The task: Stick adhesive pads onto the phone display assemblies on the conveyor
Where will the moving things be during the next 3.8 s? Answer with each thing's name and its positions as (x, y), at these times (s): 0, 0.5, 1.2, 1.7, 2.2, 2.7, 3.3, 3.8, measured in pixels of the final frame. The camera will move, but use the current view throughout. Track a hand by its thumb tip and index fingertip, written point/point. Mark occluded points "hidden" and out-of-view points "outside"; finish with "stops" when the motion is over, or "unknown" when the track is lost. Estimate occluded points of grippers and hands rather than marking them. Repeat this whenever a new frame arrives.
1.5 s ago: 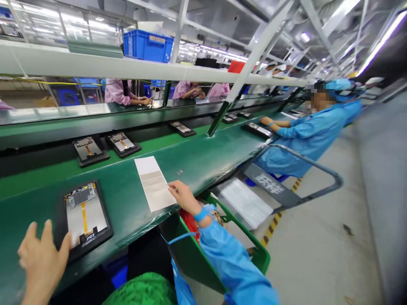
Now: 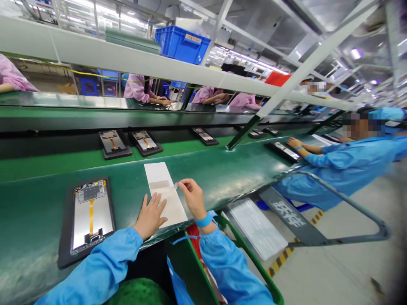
small gray adhesive pad: (176, 185) (90, 196) (84, 194) (85, 191) (84, 193) stops
left hand: (167, 220)/(168, 202) (71, 232)/(84, 219) (77, 213)/(89, 201) (80, 210)/(89, 200) (79, 206)/(86, 201) outside outside unknown
right hand: (179, 183)/(179, 184) (92, 196)/(95, 190) (89, 194)/(89, 189) (92, 191)/(90, 186) (84, 200)/(84, 193) (91, 182)/(93, 178) (90, 183)/(90, 181) outside

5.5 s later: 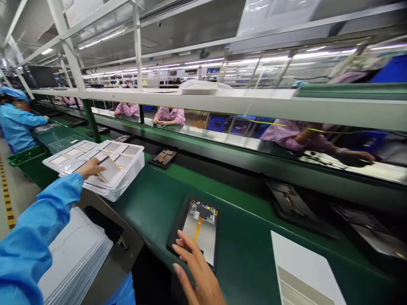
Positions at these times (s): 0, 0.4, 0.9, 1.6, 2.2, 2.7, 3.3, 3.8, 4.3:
flat silver battery: (108, 169) (189, 253) (219, 276) (234, 285) outside outside (190, 250) (192, 232) (172, 214)
tan adhesive backing strips: hidden (200, 247) (233, 280) (224, 290) outside hidden hidden hidden hidden
left hand: (113, 165)/(104, 165) (185, 240)/(184, 226) (217, 256)/(218, 254) (224, 257)/(231, 258) (231, 270)/outside (235, 281)/(252, 289) (183, 233)/(182, 223) (190, 221)/(185, 213) (168, 206)/(164, 199)
right hand: (180, 267)/(174, 250) (210, 284)/(201, 267) outside outside/(216, 303) outside outside/(234, 294) (201, 254)/(195, 245) (211, 240)/(210, 236) (195, 239)/(194, 233)

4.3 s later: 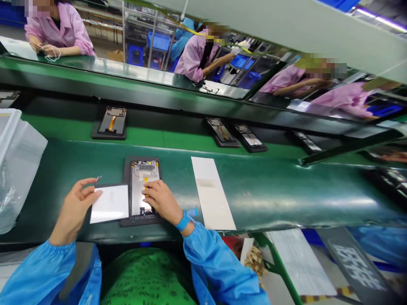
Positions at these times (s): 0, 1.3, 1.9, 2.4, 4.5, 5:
black display assembly with orange flex cable: (222, 132) (222, 132) (222, 132) (222, 132) (251, 136) (269, 142)
flat silver battery: (110, 203) (145, 194) (146, 195) (146, 195) (208, 133) (208, 133)
left hand: (102, 192)/(95, 181) (139, 183)/(134, 179) (141, 184)/(134, 180) (138, 185)/(135, 181) (189, 137)/(183, 132) (211, 161)/(206, 154)
right hand: (143, 200)/(142, 195) (160, 206)/(157, 201) (162, 210)/(155, 204) (162, 211)/(155, 204) (262, 139)/(270, 142) (280, 152)/(280, 154)

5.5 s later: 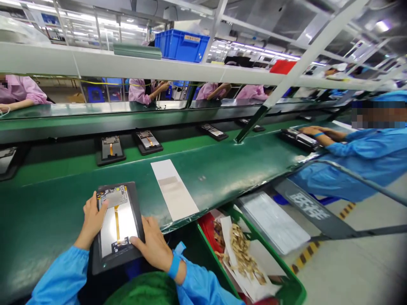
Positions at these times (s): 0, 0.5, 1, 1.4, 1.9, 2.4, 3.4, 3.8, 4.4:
black display assembly with orange flex cable: (117, 225) (117, 214) stops
small gray adhesive pad: hidden hidden hidden (177, 179) (160, 189) (113, 202) (109, 199) hidden hidden
left hand: (107, 199)/(100, 191) (160, 205)/(165, 195) (167, 206)/(171, 195) (167, 206)/(171, 195) (167, 217)/(172, 202) (97, 223)/(108, 213) (108, 215)/(114, 207) (116, 201)/(112, 204) outside
right hand: (131, 240)/(134, 219) (179, 179)/(176, 177) (178, 181)/(175, 178) (177, 181)/(175, 179) (162, 185)/(162, 187) (115, 200)/(115, 203) (115, 204)/(112, 196) unknown

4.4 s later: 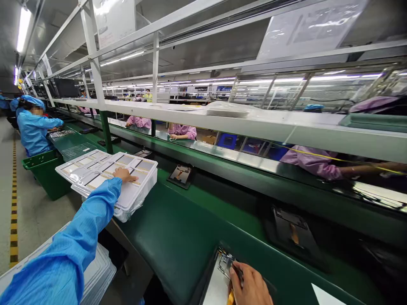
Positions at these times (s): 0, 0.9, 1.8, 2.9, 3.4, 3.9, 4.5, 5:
flat silver battery: (129, 178) outside outside outside outside (179, 287) outside outside
left hand: (139, 178)/(129, 174) outside/(239, 302) outside outside outside (176, 268)/(172, 251) (223, 294)/(213, 278) (224, 295)/(216, 276)
right hand: (234, 268)/(233, 265) outside outside outside outside outside outside outside

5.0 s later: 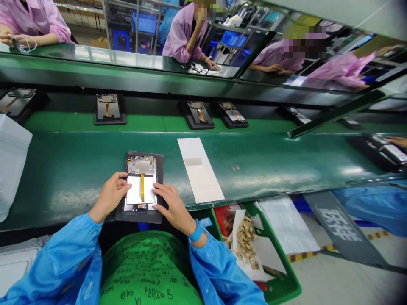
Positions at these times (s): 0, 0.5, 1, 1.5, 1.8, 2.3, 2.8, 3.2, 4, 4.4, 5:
black display assembly with orange flex cable: (142, 186) (142, 186) (142, 186) (142, 186) (151, 191) (175, 113) (182, 113) stops
black display assembly with orange flex cable: (199, 114) (199, 114) (199, 114) (199, 114) (199, 114) (199, 114) (234, 103) (208, 160) (151, 184) stops
flat silver battery: (141, 189) (142, 189) (141, 190) (141, 190) (151, 194) (177, 112) (182, 114) stops
left hand: (134, 185)/(129, 176) (134, 185)/(130, 177) (132, 185)/(131, 178) (129, 185)/(121, 171) (137, 187)/(128, 174) (166, 108)/(157, 103) (216, 113)/(209, 108) (179, 169)/(172, 151) (191, 192)/(201, 182) stops
right hand: (155, 205)/(152, 190) (156, 204)/(152, 190) (156, 204)/(151, 194) (158, 203)/(152, 195) (165, 211)/(162, 192) (237, 131)/(239, 125) (228, 117)/(227, 120) (210, 186)/(208, 176) (206, 163)/(204, 160) (205, 164)/(203, 160) (207, 163)/(206, 164)

